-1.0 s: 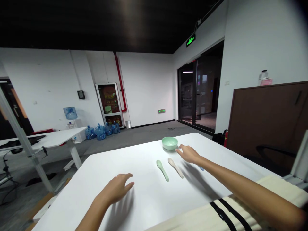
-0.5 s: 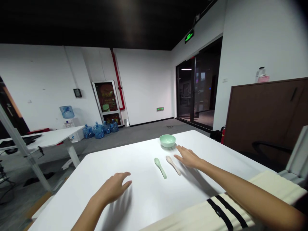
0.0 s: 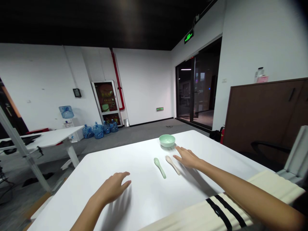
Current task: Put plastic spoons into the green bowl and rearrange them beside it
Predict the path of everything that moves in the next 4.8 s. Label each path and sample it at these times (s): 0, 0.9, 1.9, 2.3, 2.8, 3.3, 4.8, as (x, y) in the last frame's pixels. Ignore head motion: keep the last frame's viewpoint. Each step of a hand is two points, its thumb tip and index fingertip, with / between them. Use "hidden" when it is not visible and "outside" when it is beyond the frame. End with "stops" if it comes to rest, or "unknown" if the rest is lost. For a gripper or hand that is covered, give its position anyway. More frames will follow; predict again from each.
beige plastic spoon: (172, 164) (172, 164) (172, 164) (172, 164) (171, 164) (172, 161) (168, 141)
right hand: (174, 155)/(174, 147) (175, 156)/(175, 151) (174, 157)/(175, 152) (174, 157)/(175, 152) (171, 165)/(177, 165) (174, 165)/(178, 166) (168, 141)/(171, 141)

